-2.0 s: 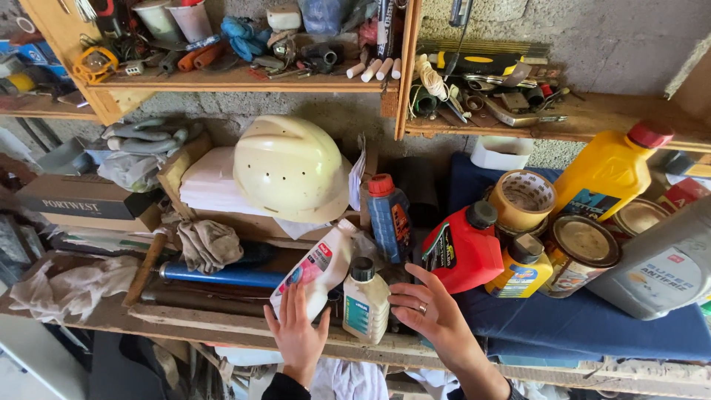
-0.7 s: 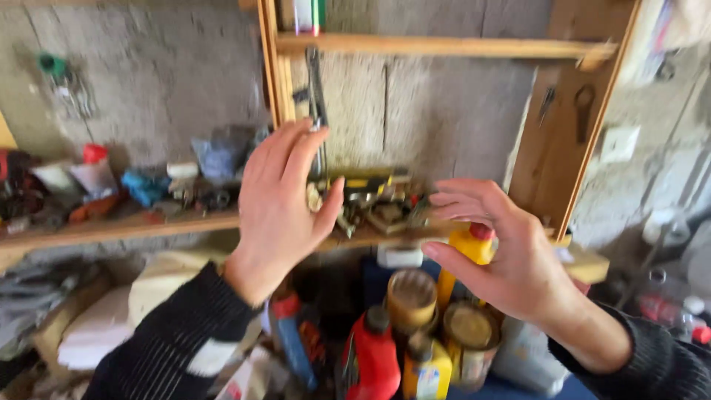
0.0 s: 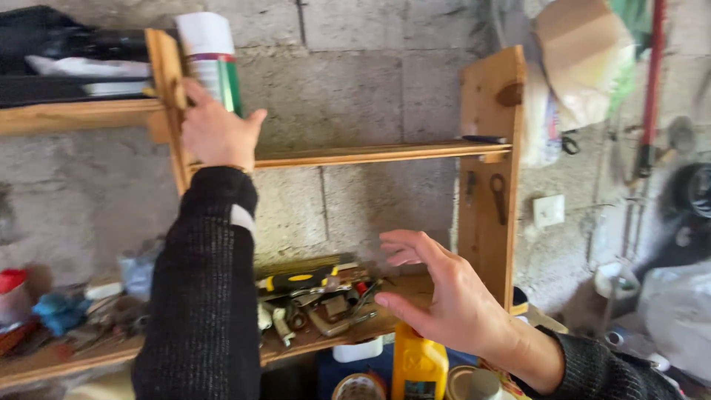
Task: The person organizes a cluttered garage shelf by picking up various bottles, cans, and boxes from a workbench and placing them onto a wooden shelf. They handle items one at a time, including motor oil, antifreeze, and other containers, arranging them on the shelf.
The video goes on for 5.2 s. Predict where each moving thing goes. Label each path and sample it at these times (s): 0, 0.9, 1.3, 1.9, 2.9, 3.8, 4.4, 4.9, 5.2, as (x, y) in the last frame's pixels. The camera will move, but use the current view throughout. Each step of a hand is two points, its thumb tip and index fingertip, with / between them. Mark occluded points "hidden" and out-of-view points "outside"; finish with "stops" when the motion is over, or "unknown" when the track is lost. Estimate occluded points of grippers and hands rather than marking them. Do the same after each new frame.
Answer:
green spray can with white cap: (211, 69) (226, 192) outside outside outside outside outside outside hidden
crumpled beige rag: outside outside outside outside outside outside outside outside (471, 341)
left hand: (264, 113)/(181, 84) (246, 192)/(203, 160) outside outside outside outside outside outside (338, 310)/(294, 240)
right hand: (380, 299)/(385, 240) outside/(418, 342) outside outside outside outside outside outside (480, 378)/(486, 293)

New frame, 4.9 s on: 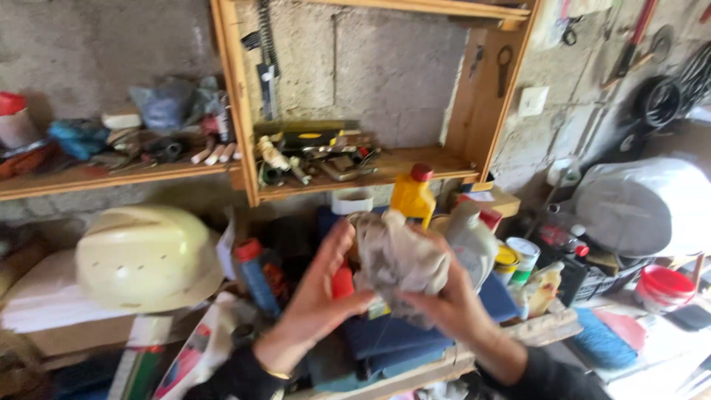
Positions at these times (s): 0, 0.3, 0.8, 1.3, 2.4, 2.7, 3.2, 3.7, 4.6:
crumpled beige rag: (398, 261) (464, 151) (506, 34) outside outside outside outside (515, 60) outside
left hand: (372, 295)/(343, 226) (356, 132)/(321, 62) (320, 31)/outside (302, 52)/outside (276, 47)/outside (273, 24)/outside (414, 38)/outside (408, 56)/outside (327, 45)/outside
right hand: (400, 293)/(416, 233) (465, 182)/(482, 119) (498, 59)/(532, 6) outside outside outside outside (524, 93)/(524, 63) outside

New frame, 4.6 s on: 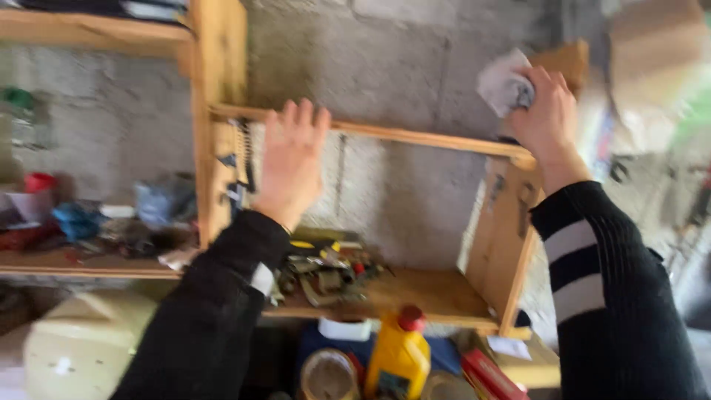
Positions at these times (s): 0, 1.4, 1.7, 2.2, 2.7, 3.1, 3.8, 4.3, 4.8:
crumpled beige rag: (505, 84) (377, 165) (448, 316) outside outside outside outside (520, 384) outside
left hand: (308, 167)/(324, 112) (293, 311)/(312, 253) outside/(331, 368) outside outside outside/(462, 398) outside outside outside
right hand: (525, 113)/(513, 70) (396, 187)/(384, 139) (481, 356)/(459, 293) outside outside outside outside outside/(518, 385) outside

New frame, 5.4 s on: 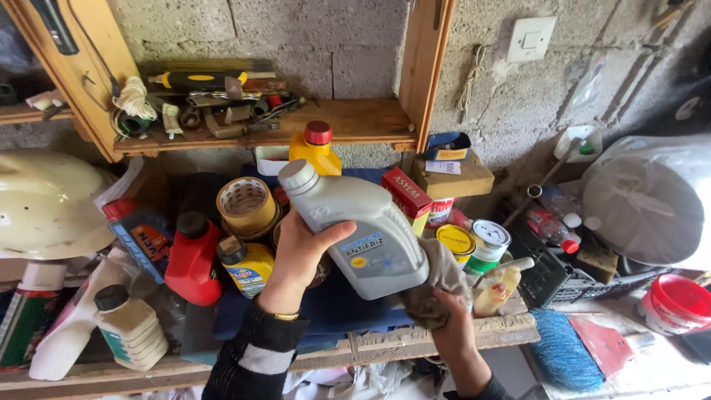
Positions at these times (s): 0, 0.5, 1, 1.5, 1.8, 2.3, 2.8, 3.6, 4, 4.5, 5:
crumpled beige rag: (438, 286) (431, 281) (422, 244) (454, 233) (460, 203) (360, 90) (342, 120) stops
gray antifreeze bottle: (358, 233) (377, 212) outside outside outside outside outside outside outside outside outside
left hand: (350, 226)/(331, 194) (377, 220)/(363, 187) (362, 42)/outside outside outside outside outside outside outside outside outside
right hand: (428, 314)/(435, 290) (431, 282)/(419, 250) (437, 267)/(439, 228) (465, 256)/(466, 216) (458, 230)/(484, 185) (371, 135)/(365, 81) (328, 74)/(344, 24) outside outside outside outside

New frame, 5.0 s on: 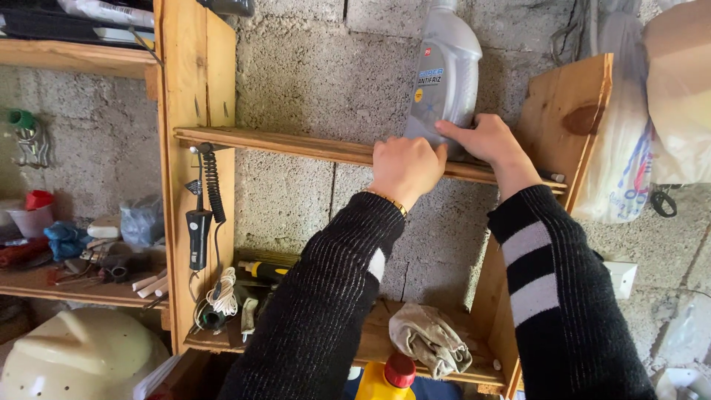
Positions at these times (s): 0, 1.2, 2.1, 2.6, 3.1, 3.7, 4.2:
gray antifreeze bottle: (443, 80) (441, 80) (435, 94) stops
left hand: (446, 146)/(420, 162) (445, 143)/(415, 158) (453, 229)/(436, 186) outside/(422, 399) outside outside outside
right hand: (431, 126)/(470, 127) (434, 117)/(469, 118) (494, 289)/(514, 273) outside outside outside outside

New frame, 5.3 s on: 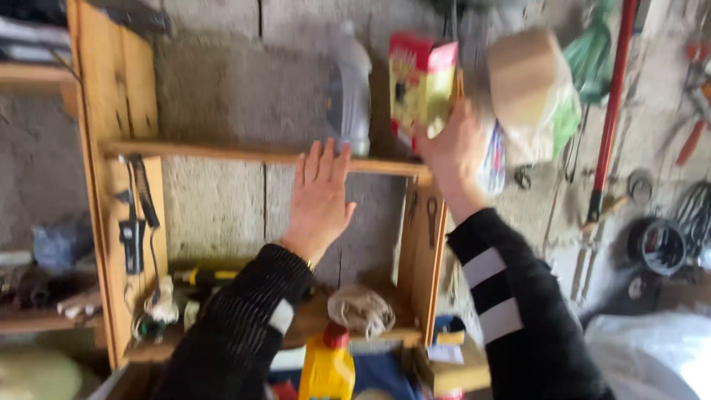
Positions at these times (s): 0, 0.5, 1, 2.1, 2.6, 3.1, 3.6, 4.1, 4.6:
gray antifreeze bottle: (349, 94) (349, 94) (349, 94) (374, 96) (384, 96) (385, 115) stops
red and yellow Asyem box: (421, 89) (402, 107) (412, 119) (421, 127) stops
left hand: (350, 208)/(346, 148) (342, 201)/(333, 143) (345, 203)/(335, 148) (345, 210)/(338, 150) (348, 212)/(343, 151) (344, 210)/(340, 147) (340, 207)/(339, 139) (324, 361)/(331, 300) outside/(311, 363)
right hand: (420, 126)/(448, 112) (401, 133)/(426, 127) (406, 138)/(430, 134) (358, 144)/(401, 131) (371, 146)/(413, 121) (371, 128)/(415, 91) (366, 211)/(390, 175) (381, 338)/(398, 304) outside/(427, 373)

